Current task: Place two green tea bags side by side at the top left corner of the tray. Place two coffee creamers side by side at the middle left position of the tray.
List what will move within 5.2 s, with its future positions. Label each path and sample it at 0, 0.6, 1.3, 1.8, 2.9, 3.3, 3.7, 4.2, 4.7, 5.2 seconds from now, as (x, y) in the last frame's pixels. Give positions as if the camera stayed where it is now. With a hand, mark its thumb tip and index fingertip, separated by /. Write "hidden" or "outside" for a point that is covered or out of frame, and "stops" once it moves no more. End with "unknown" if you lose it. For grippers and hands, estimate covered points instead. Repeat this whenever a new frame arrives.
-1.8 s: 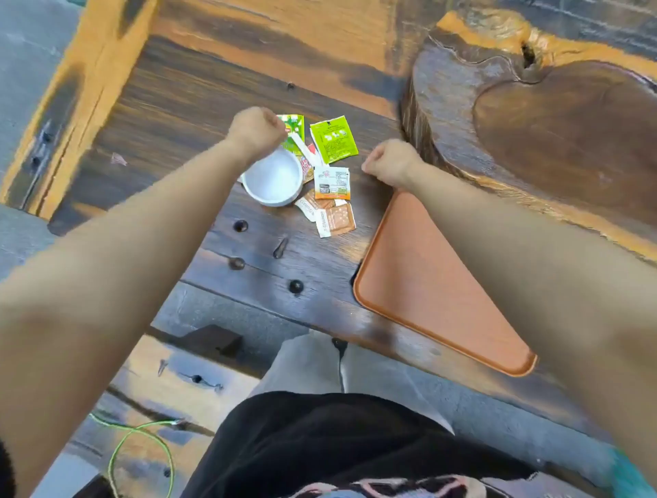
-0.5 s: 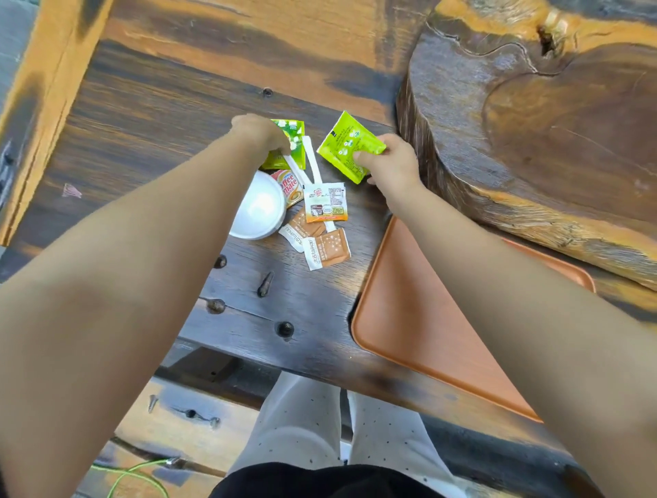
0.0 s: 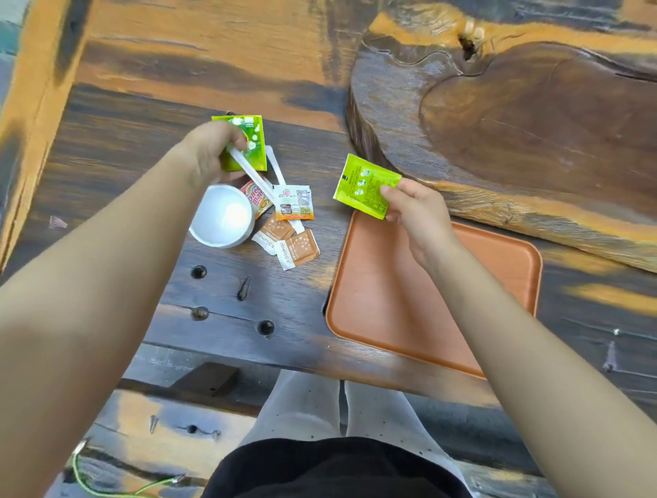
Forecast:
green Lipton tea bag: (366, 186) (414, 209) (382, 231) (395, 221) (382, 230) stops
green Lipton tea bag: (241, 143) (234, 70) (317, 230) (388, 249) (415, 239) (416, 240) stops
Coffee-mate creamer packet: (293, 202) (293, 202) (293, 202) (293, 202) (293, 202) (293, 202) (293, 202) (301, 199) (301, 209) (323, 211)
Coffee-mate creamer packet: (257, 196) (257, 196) (257, 196) (257, 196) (257, 196) (257, 196) (257, 196) (268, 196) (267, 189) (273, 185)
left hand: (241, 152)/(241, 139) (239, 62)/(241, 51) (321, 227)/(325, 217) (378, 250)/(381, 241) (380, 256)/(386, 237) (375, 249)/(383, 233) (266, 178)/(272, 171) (259, 200)/(256, 172) (267, 182)/(263, 181) (269, 176)/(266, 175)
right hand: (381, 188)/(375, 184) (428, 223)/(422, 207) (371, 270)/(375, 243) (397, 267)/(401, 266) (406, 260)/(407, 229) (407, 250)/(409, 221) (314, 197)/(319, 179) (304, 206)/(318, 179) (313, 212)/(328, 186) (332, 213)/(328, 203)

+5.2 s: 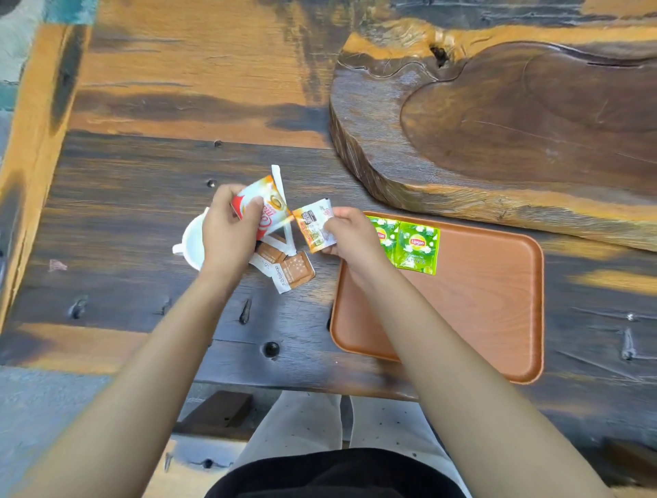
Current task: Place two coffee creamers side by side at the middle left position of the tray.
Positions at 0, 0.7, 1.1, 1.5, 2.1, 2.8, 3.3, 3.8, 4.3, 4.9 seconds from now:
Coffee-mate creamer packet: (316, 225) (377, 289) (375, 298) (371, 299) (366, 288) (370, 286) stops
Coffee-mate creamer packet: (262, 205) (296, 277) (299, 276) (299, 283) (306, 291) (331, 291) (428, 302) (418, 299) (412, 299) (410, 295)
left hand: (258, 196)/(255, 195) (292, 272)/(296, 254) (295, 270)/(300, 253) (294, 277)/(298, 259) (300, 284)/(301, 265) (324, 284)/(328, 270) (364, 300)/(372, 282) (367, 305)/(374, 289) stops
right hand: (325, 226)/(320, 217) (395, 309)/(379, 293) (382, 317)/(383, 300) (381, 313)/(371, 288) (355, 302)/(375, 294) (362, 286)/(381, 279) (430, 306)/(437, 308) (418, 318)/(401, 296) (397, 309)/(406, 281) (397, 306)/(407, 282)

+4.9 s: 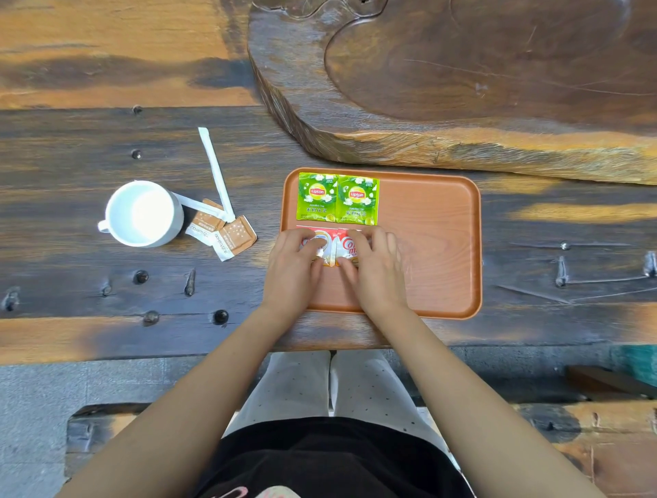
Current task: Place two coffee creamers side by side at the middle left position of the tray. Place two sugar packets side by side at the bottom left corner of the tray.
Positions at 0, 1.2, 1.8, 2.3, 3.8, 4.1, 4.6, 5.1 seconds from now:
brown sugar packet: (234, 237) (230, 237) (316, 293) (304, 289) (314, 283) stops
brown sugar packet: (206, 222) (215, 219) (230, 256) (224, 283) (358, 284) (350, 285) (345, 285) (342, 287)
left hand: (314, 263)/(320, 246) (206, 243)/(198, 216) (222, 253)/(219, 251) (219, 278)/(218, 275) (312, 299)/(316, 282) (313, 298)/(317, 281) (312, 299)/(316, 280) (287, 267)/(285, 253)
right hand: (343, 260)/(351, 236) (239, 230)/(241, 219) (325, 292)/(326, 287) (316, 295)/(310, 282) (354, 285)/(355, 286) (351, 285)/(364, 284) (342, 302)/(334, 284) (339, 286)/(330, 271)

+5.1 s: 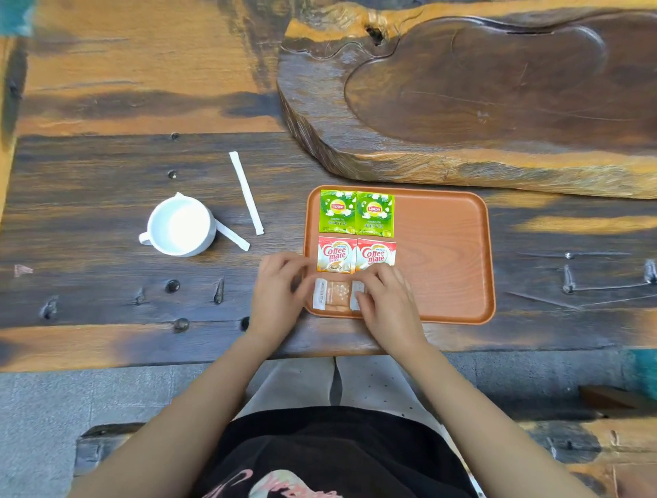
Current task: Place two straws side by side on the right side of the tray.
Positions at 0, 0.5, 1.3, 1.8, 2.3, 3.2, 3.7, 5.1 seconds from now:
white paper-wrapped straw: (246, 193) (246, 193) (256, 187) (352, 151) (438, 200) (428, 259) (426, 262) (418, 261)
white paper-wrapped straw: (220, 227) (218, 227) (259, 182) (366, 133) (421, 154) (348, 215) (360, 227) (444, 264)
left hand: (313, 275)/(311, 262) (234, 231)/(227, 242) (270, 223)/(271, 216) (361, 174)/(368, 175) (439, 193)/(443, 192) (367, 243)/(376, 246) (379, 258)/(385, 262) (437, 290)/(431, 253)
right hand: (361, 293)/(352, 279) (254, 206)/(266, 202) (279, 205)/(276, 202) (380, 196)/(387, 194) (459, 226)/(465, 225) (439, 287)/(433, 287) (437, 279)/(437, 282) (459, 293)/(455, 259)

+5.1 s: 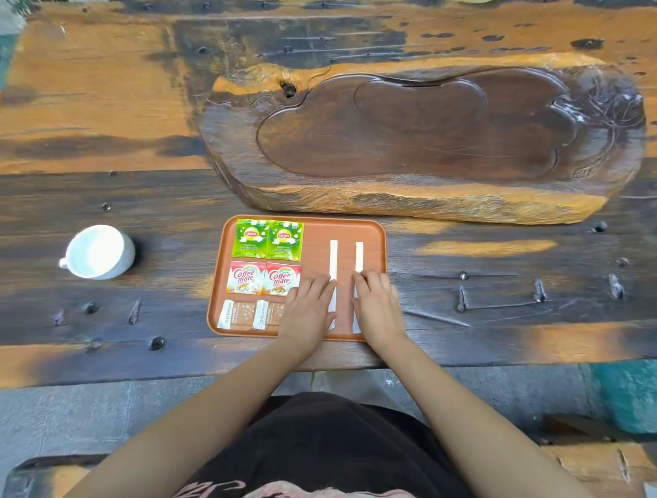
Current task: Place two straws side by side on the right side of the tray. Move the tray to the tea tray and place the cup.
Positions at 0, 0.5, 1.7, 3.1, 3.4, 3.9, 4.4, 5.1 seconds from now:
white paper-wrapped straw: (333, 283) (332, 281) (419, 131) stops
white paper-wrapped straw: (358, 285) (358, 283) (446, 134) stops
left hand: (336, 309)/(333, 275) (334, 304)/(332, 271) (220, 315)/(226, 299) (298, 155)/(305, 148) (304, 152)/(309, 145) (312, 146)/(315, 139) (315, 145)/(311, 141) (90, 267)/(80, 258)
right hand: (361, 312)/(357, 280) (359, 293)/(357, 268) (400, 302)/(398, 294) (469, 145)/(470, 139) (468, 145)/(467, 144) (477, 135)/(477, 134) (472, 136)/(474, 139) (247, 258)/(246, 226)

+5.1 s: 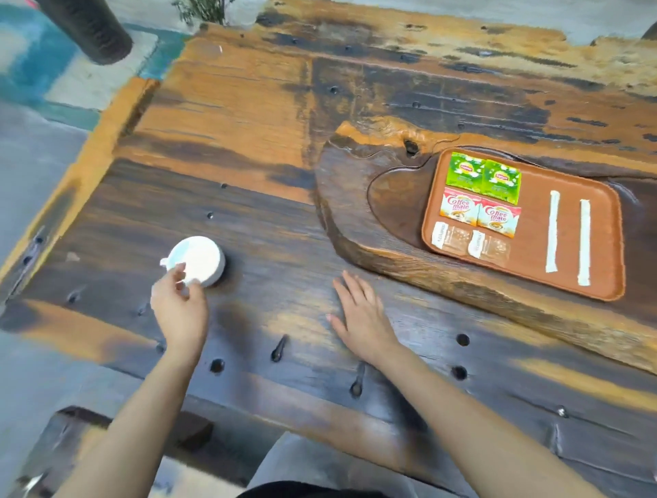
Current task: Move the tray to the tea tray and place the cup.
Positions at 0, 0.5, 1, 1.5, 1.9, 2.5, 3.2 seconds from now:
white cup: (196, 261) (197, 260) (218, 258) (301, 228) (377, 184) (412, 180) (411, 181)
left hand: (191, 279)/(184, 265) (162, 256)/(174, 252) (195, 276)/(200, 285) (269, 237)/(272, 245) (342, 184)/(343, 192) (383, 169)/(381, 177) (378, 164)/(381, 175)
right hand: (329, 311)/(336, 276) (334, 317)/(342, 284) (336, 315)/(344, 280) (344, 314)/(347, 283) (343, 317)/(348, 286) stops

